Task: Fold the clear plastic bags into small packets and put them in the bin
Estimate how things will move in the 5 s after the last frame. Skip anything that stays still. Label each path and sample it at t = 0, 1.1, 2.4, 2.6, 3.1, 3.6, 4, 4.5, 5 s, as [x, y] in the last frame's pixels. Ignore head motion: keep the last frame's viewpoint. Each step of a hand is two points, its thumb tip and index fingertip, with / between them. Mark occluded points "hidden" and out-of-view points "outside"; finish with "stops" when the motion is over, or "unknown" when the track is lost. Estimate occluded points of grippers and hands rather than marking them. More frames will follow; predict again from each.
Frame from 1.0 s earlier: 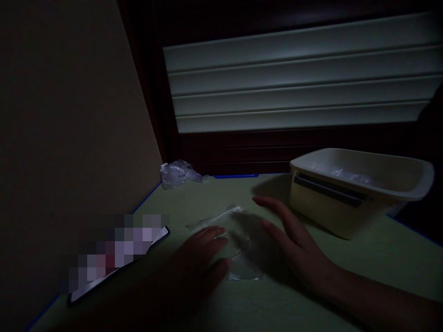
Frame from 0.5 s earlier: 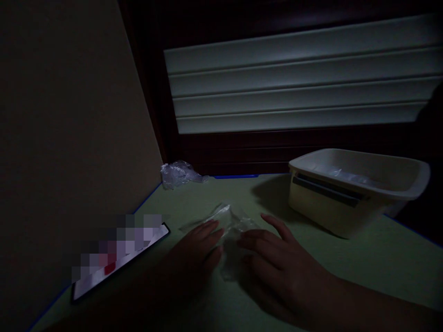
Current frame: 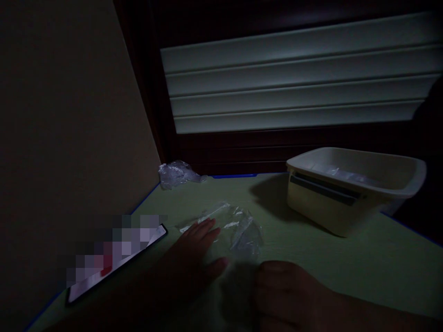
clear plastic bag: [232, 242] [237, 254] [236, 255] [236, 254] [238, 255] [235, 251] [237, 251] [237, 252] [238, 256]

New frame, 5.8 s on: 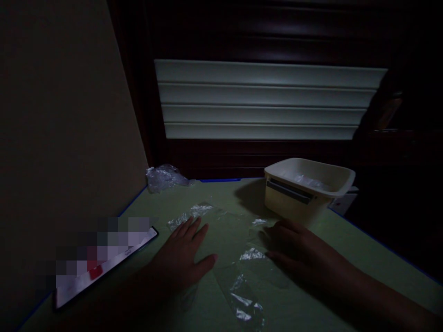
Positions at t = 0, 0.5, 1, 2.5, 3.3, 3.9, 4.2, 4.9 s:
clear plastic bag: [227, 254] [227, 253] [227, 254] [230, 253] [223, 254] [226, 248] [226, 249] [225, 244]
left hand: [213, 258]/[208, 227] [213, 257]/[208, 228] [212, 257]/[208, 228] [206, 243]/[205, 225] [205, 248]/[212, 235] [199, 257]/[215, 255] [203, 265]/[219, 254] [214, 256]/[217, 263]
right hand: [273, 251]/[264, 239] [271, 237]/[258, 232] [273, 249]/[260, 226] [267, 246]/[261, 221] [228, 266]/[221, 233] [233, 288]/[234, 295] [230, 279]/[229, 288] [230, 268]/[225, 267]

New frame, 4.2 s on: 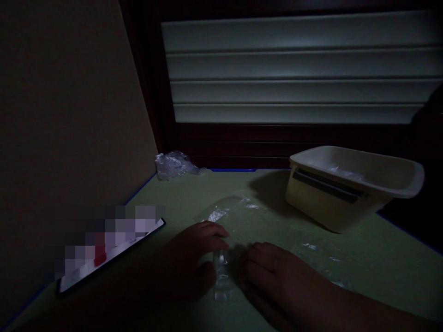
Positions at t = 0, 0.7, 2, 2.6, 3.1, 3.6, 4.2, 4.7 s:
clear plastic bag: [239, 247] [238, 241] [241, 243] [241, 243] [242, 243] [244, 248] stops
left hand: [212, 263]/[231, 253] [225, 253]/[227, 261] [229, 267]/[229, 272] [226, 268]/[229, 272] [227, 264]/[226, 277] [226, 261]/[224, 268] [221, 263]/[231, 260] [225, 257]/[228, 266]
right hand: [243, 283]/[241, 293] [244, 272]/[237, 269] [248, 260]/[246, 272] [250, 256]/[248, 270] [249, 249]/[249, 259] [247, 239]/[245, 244] [252, 234]/[246, 230] [257, 254]/[252, 260]

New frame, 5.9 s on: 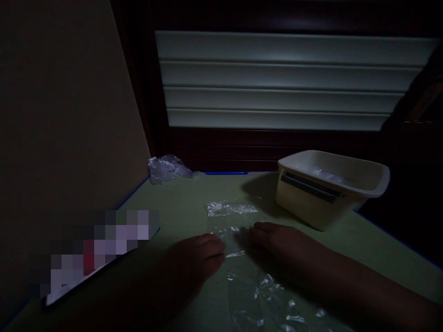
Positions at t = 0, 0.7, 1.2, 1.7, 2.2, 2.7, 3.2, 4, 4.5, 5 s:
clear plastic bag: [246, 263] [244, 253] [243, 254] [242, 256] [242, 258] [243, 260] [243, 261] [245, 264] [237, 259] [237, 255]
left hand: [212, 257]/[227, 262] [209, 263]/[227, 267] [223, 279]/[231, 284] [228, 275]/[226, 280] [223, 266]/[219, 278] [226, 269]/[229, 277] [236, 303]/[226, 298] [231, 283]/[232, 285] [234, 299]/[227, 300] [222, 292]/[240, 286]
right hand: [253, 245]/[252, 253] [259, 320]/outside [247, 283]/[251, 289] [247, 290]/[252, 289] [246, 260]/[252, 269] [255, 258]/[241, 245] [259, 253]/[255, 260] [265, 257]/[259, 259] [265, 292]/[261, 303] outside

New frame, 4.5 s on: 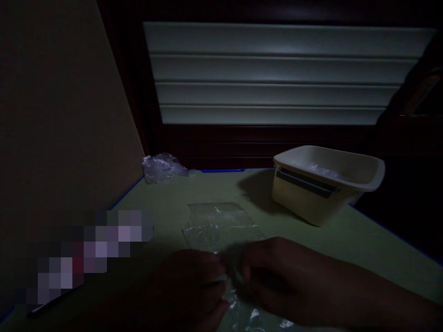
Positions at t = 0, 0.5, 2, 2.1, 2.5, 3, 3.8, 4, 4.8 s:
clear plastic bag: [232, 258] [232, 254] [229, 255] [229, 255] [230, 256] [229, 254] [228, 248] [227, 248] [234, 254]
left hand: [228, 299]/[221, 300] [216, 293]/[234, 286] [229, 291]/[213, 297] [229, 296]/[210, 297] [226, 304]/[212, 300] [230, 311]/[216, 296] [224, 304]/[220, 290] [217, 273]/[215, 275] [218, 279]/[230, 275]
right hand: [260, 291]/[255, 302] outside [250, 298]/[240, 297] [248, 291]/[239, 298] [243, 271]/[243, 284] [237, 266]/[245, 267] [243, 297]/[241, 307] [240, 296]/[239, 302] [250, 251]/[242, 256]

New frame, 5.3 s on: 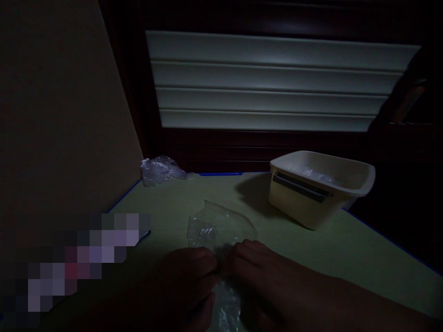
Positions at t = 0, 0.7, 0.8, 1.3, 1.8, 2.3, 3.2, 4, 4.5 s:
clear plastic bag: [225, 251] [226, 249] [226, 251] [230, 251] [230, 252] [232, 250] [230, 246] [228, 241] [226, 237]
left hand: [208, 287]/[217, 295] [209, 290]/[217, 295] [210, 290]/[221, 290] [216, 288]/[217, 297] [216, 298]/[218, 298] [214, 299]/[221, 294] [215, 293]/[223, 292] [214, 288]/[234, 267] [214, 285]/[227, 276]
right hand: [259, 307]/[231, 290] [240, 283]/[234, 291] [241, 275]/[236, 282] [244, 258]/[230, 226] [243, 256]/[229, 223] [247, 252]/[232, 223] unknown

